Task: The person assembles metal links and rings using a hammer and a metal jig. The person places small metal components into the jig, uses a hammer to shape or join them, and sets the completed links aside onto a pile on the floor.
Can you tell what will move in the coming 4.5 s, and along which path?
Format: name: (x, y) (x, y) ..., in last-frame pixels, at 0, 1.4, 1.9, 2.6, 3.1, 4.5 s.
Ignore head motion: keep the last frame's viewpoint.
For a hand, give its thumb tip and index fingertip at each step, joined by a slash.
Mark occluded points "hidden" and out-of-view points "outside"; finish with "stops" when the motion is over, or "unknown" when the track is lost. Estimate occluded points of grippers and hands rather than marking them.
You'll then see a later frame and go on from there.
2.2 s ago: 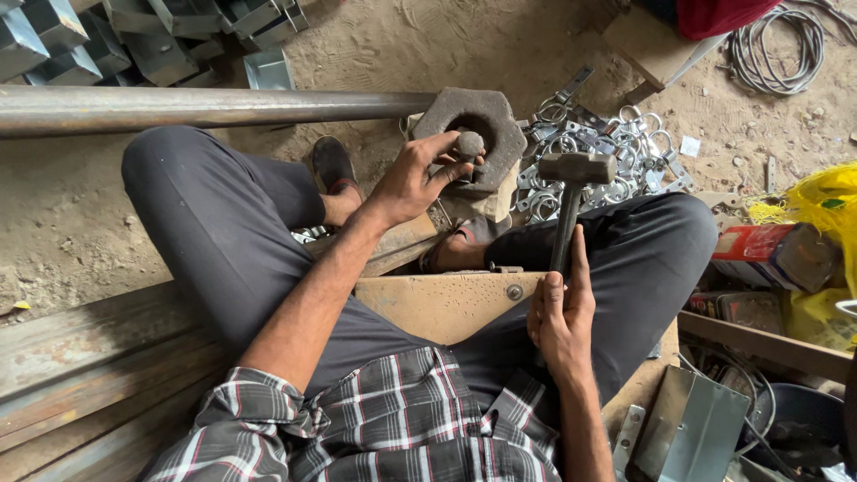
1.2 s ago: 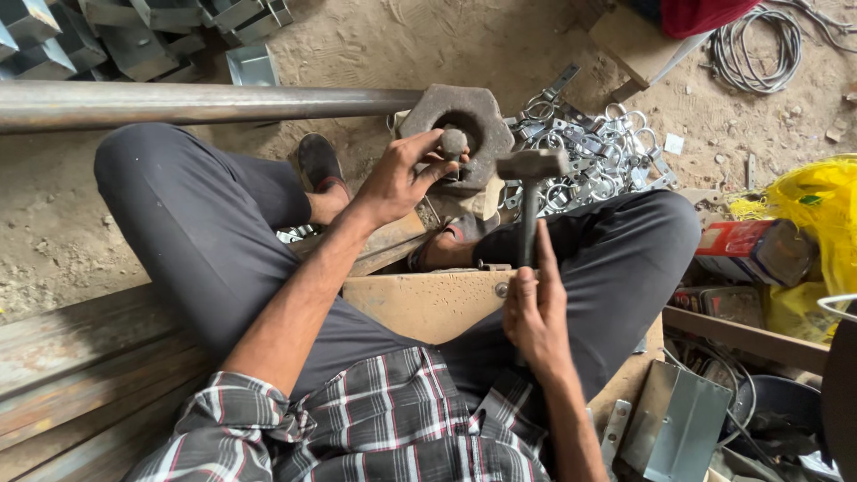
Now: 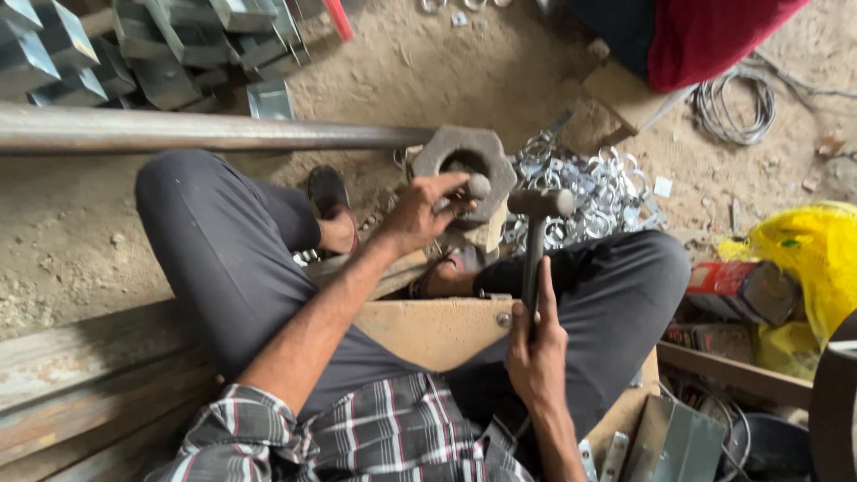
small sledge hammer: (536, 244) (709, 226) (590, 212) (754, 185) (590, 195) (534, 248)
large steel bolt punch: (475, 190) (463, 192) (471, 192) (474, 192) (472, 197) (441, 182)
left hand: (476, 207)/(474, 181) (469, 209)/(475, 183) (475, 213)/(477, 182) (475, 210)/(477, 180) (476, 216)/(477, 191) (451, 178)/(463, 185)
right hand: (519, 304)/(549, 260) (580, 287)/(576, 286) (577, 289)/(574, 291) (621, 284)/(609, 290) (586, 279)/(582, 283) (533, 297)/(514, 306)

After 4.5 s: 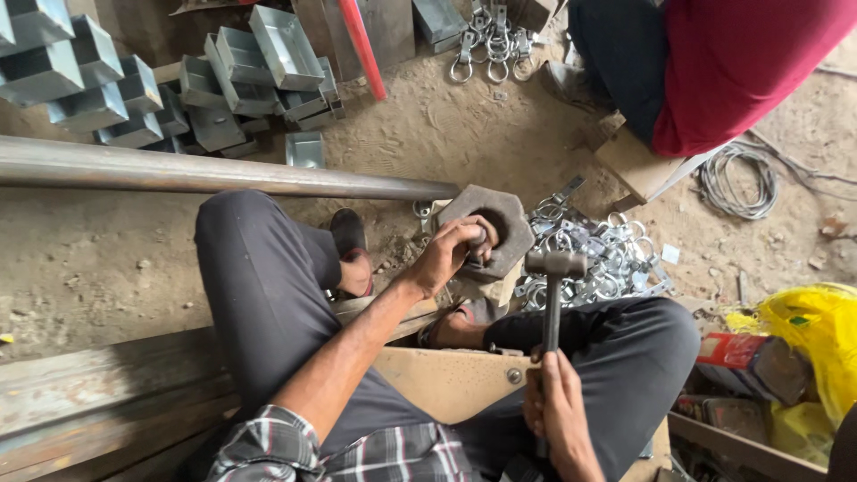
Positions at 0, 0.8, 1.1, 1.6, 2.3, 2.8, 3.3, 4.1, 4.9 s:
large steel bolt punch: (475, 238) (460, 231) (507, 248) (536, 265) (500, 363) (478, 384) (453, 407) stops
small metal strip bracket: hidden (485, 260) (485, 260) (485, 260) (485, 260) (485, 260) (485, 260) (477, 243) (491, 247)
left hand: (479, 232)/(490, 241) (457, 209)/(466, 226) (522, 251)/(523, 260) (558, 268)/(554, 264) (514, 384)/(508, 373) (501, 401)/(496, 396) (520, 310)/(508, 302) (478, 250)/(483, 231) (494, 274)/(487, 219)
right hand: (550, 354)/(530, 361) (564, 344)/(540, 351) (559, 351)/(536, 357) (559, 352)/(537, 357) (567, 342)/(545, 348) (572, 340)/(550, 346) (569, 341)/(546, 346) (562, 346)/(540, 352) (554, 344)/(534, 353)

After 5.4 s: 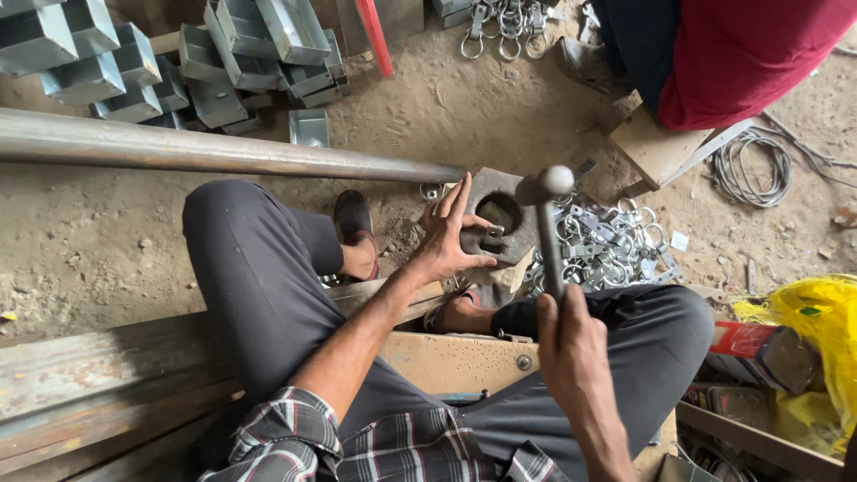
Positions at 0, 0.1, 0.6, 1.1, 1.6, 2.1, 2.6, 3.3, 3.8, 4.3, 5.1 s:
small sledge hammer: (549, 238) (522, 252) (524, 255) (527, 256) (529, 255) (550, 245) (577, 233) (526, 258) (574, 234) (574, 234) (563, 300)
small metal strip bracket: (493, 233) (489, 235) (490, 236) (492, 235) (492, 235) (491, 234) (490, 233) (488, 235) (491, 238) (491, 234) (483, 191)
left hand: (495, 266)/(463, 176) (495, 266)/(463, 178) (493, 268)/(469, 182) (494, 265)/(469, 180) (494, 265)/(468, 181) (494, 263)/(470, 178) (494, 261)/(470, 176) (495, 270)/(454, 176) (495, 268)/(460, 174) (495, 262)/(464, 171) (503, 194)/(502, 185)
right hand: (544, 301)/(547, 317) (531, 304)/(535, 319) (530, 308)/(537, 319) (529, 306)/(536, 315) (535, 307)/(538, 316) (542, 301)/(542, 312) (553, 294)/(552, 303) (530, 306)/(533, 317) (557, 298)/(552, 311) (564, 300)/(562, 316) (557, 344)/(542, 362)

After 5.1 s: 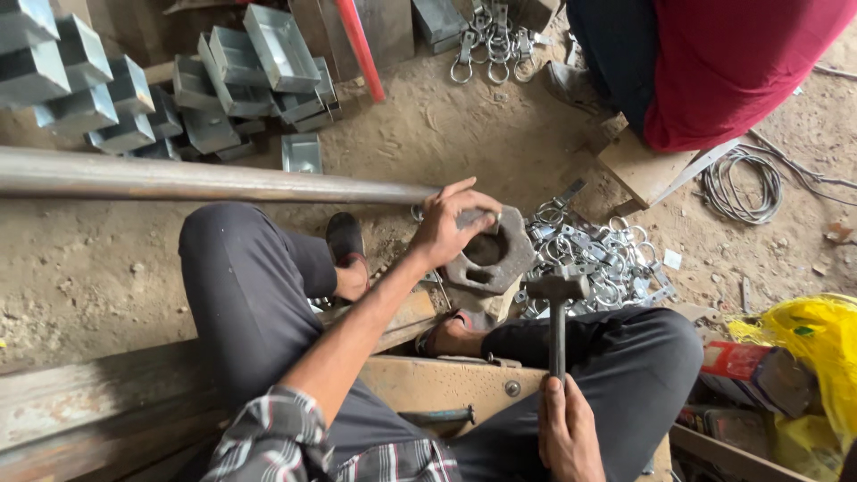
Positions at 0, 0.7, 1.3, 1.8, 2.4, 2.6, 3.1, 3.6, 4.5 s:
small sledge hammer: (557, 329) (576, 207) (551, 189) (541, 219) (541, 217) (524, 239) (518, 245) (542, 241) (513, 312)
small metal strip bracket: (475, 218) (486, 215) (490, 217) (491, 223) (484, 219) (485, 219) (479, 230) (490, 220) (475, 182)
left hand: (495, 221)/(494, 211) (477, 237)/(493, 205) (481, 237)/(494, 208) (480, 242)/(493, 212) (475, 240)/(491, 214) (475, 241)/(489, 218) (479, 252)/(489, 219) (479, 240)/(494, 212) (484, 190)/(485, 186)
right hand: (552, 375)/(537, 392) (590, 263)/(583, 284) (570, 233)/(572, 250) (560, 260)/(558, 284) (547, 274)/(549, 284) (528, 285)/(531, 292) (524, 294)/(532, 300) (532, 295)/(536, 304) (510, 360)/(490, 369)

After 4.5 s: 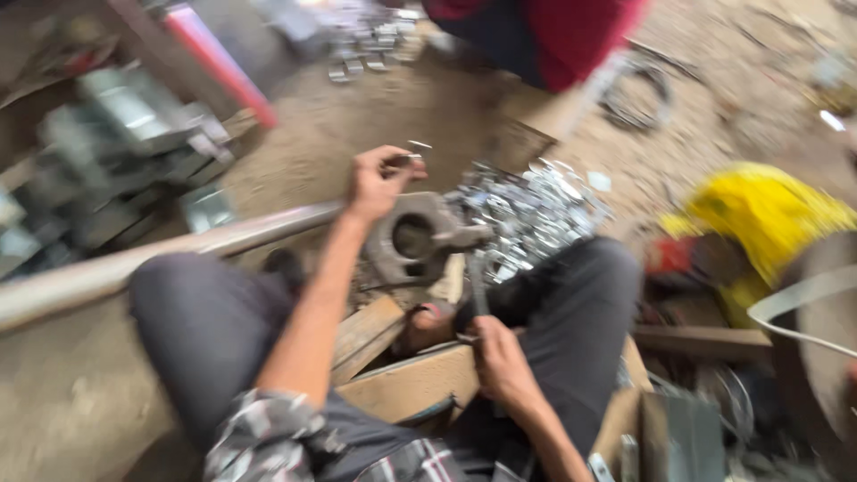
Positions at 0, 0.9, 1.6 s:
small sledge hammer: (475, 274) (536, 270) hidden
small metal strip bracket: (408, 158) (559, 294) (423, 99)
left hand: (419, 164)/(419, 160) (560, 301)/(554, 304) (428, 100)/(418, 105)
right hand: (482, 320)/(467, 334) (500, 328)/(479, 341) unknown

